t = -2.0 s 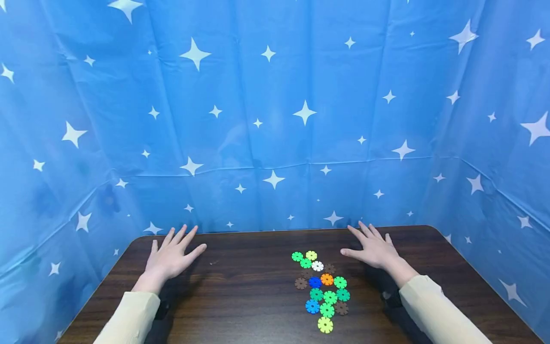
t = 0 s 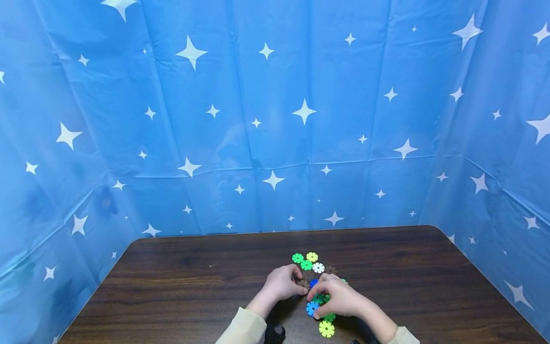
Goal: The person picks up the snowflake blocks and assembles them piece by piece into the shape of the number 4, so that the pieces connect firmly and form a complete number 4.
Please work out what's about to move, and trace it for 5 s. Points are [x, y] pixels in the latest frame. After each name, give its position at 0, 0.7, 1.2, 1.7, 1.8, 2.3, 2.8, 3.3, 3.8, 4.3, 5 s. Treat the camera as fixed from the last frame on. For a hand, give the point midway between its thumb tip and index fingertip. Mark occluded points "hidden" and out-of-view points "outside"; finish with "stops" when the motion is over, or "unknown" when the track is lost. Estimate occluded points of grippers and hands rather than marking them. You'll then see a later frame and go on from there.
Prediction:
brown snowflake block: [302, 284] [300, 283] [275, 264] [267, 257] [268, 257] [272, 258] [272, 258] [272, 258] [274, 257] [273, 258] [272, 271]
light blue snowflake block: [313, 309] [315, 307] [307, 282] [294, 253] [292, 252] [285, 254] [282, 255] [282, 255] [282, 254] [281, 253] [277, 259]
left hand: [296, 277] [290, 276] [270, 258] [263, 253] [262, 253] [265, 254] [265, 253] [266, 253] [268, 252] [266, 249] [273, 255]
right hand: [302, 298] [305, 295] [298, 269] [288, 245] [286, 243] [280, 243] [278, 245] [277, 246] [278, 245] [277, 244] [272, 252]

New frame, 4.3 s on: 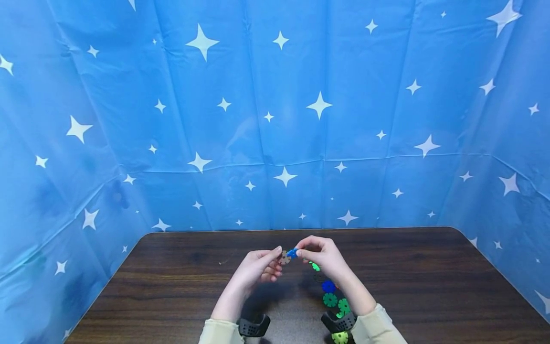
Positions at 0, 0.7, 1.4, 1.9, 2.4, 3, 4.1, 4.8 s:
brown snowflake block: [284, 258] [283, 271] [274, 268] [273, 267] [272, 267] [272, 268] [274, 269] hidden
yellow snowflake block: [340, 337] [340, 337] [340, 337] [340, 337] [340, 337] [340, 337] [346, 339] [301, 250]
right hand: [289, 243] [283, 251] [319, 288] [324, 321] [325, 326] [327, 327] [333, 325] [295, 242]

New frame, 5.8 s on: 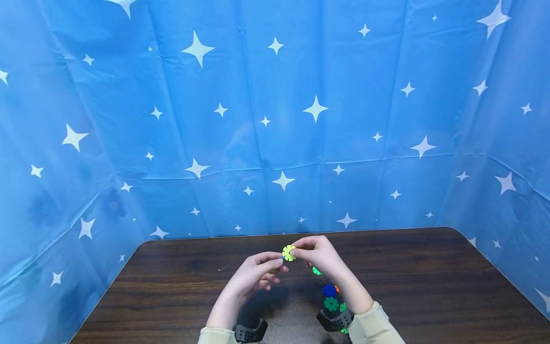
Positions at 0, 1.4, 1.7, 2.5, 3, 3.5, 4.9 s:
right hand: [283, 245] [285, 252] [286, 253] [283, 251] [282, 247] [306, 269] [330, 313]

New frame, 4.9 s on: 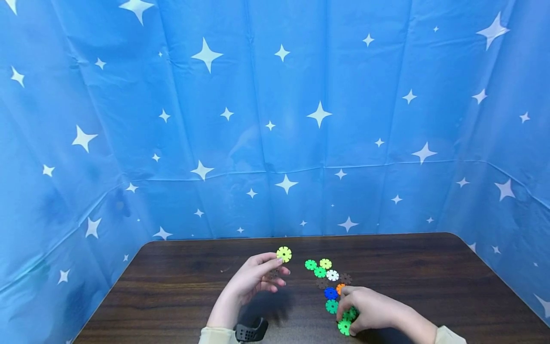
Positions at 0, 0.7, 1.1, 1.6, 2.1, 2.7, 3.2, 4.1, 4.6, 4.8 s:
green snowflake block: [345, 327] [341, 310] [311, 253] [295, 243] [291, 247] [286, 247] [287, 246] [286, 248] [284, 249] [281, 248]
right hand: [332, 315] [330, 295] [302, 244] [289, 234] [286, 237] stops

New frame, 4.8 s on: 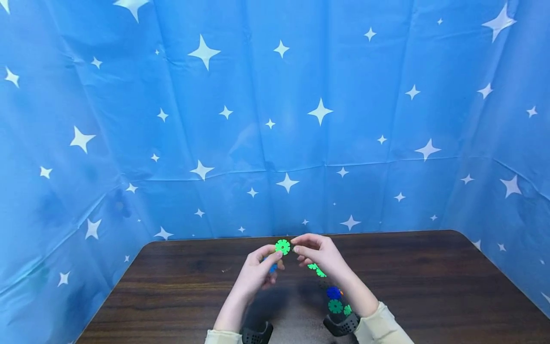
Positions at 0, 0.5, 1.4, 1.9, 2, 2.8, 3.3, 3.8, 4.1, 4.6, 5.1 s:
brown snowflake block: [365, 325] [365, 325] [365, 325] [366, 325] [366, 324] [326, 257] [301, 239] [293, 236] stops
right hand: [286, 240] [321, 273] [352, 311] [355, 311] [355, 311] [313, 246] [293, 229] [289, 228] stops

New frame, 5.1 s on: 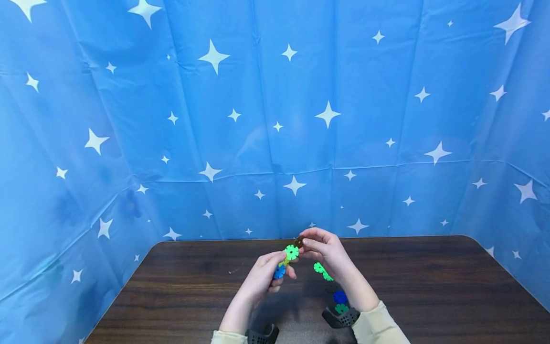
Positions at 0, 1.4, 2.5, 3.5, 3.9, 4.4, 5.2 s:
yellow snowflake block: [285, 263] [284, 269] [273, 259] stops
green snowflake block: [291, 252] [288, 255] [282, 252] stops
brown snowflake block: [298, 242] [293, 246] [288, 243] stops
green snowflake block: [367, 297] [367, 297] [367, 297] [367, 297] [369, 297] [364, 278] [314, 239]
right hand: [293, 233] [289, 238] [329, 252] [353, 286] [355, 287] [348, 266] [306, 231]

